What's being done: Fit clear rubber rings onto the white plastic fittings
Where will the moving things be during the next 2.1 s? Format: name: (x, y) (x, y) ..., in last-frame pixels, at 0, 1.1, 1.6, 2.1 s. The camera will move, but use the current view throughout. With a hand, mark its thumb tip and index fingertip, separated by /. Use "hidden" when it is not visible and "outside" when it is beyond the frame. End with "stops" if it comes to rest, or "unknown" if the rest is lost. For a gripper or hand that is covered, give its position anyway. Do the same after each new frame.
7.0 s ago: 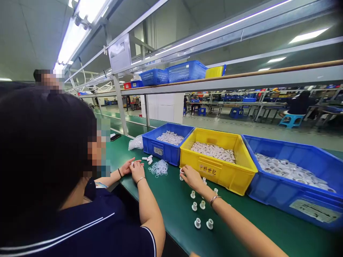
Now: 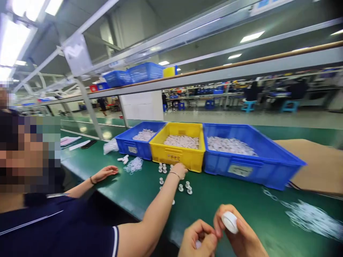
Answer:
wide white flanged plastic fitting: hidden (263, 218) (271, 231) (269, 231)

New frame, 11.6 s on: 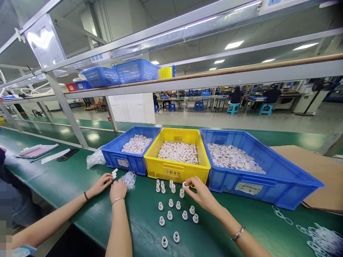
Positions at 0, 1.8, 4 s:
small white plastic fitting: (185, 186) (174, 186) hidden
left hand: (114, 182)/(115, 180) (167, 214)/(168, 208) (129, 187)/(130, 187)
right hand: (186, 187)/(188, 188) (177, 188)/(178, 189) (214, 154)/(214, 151)

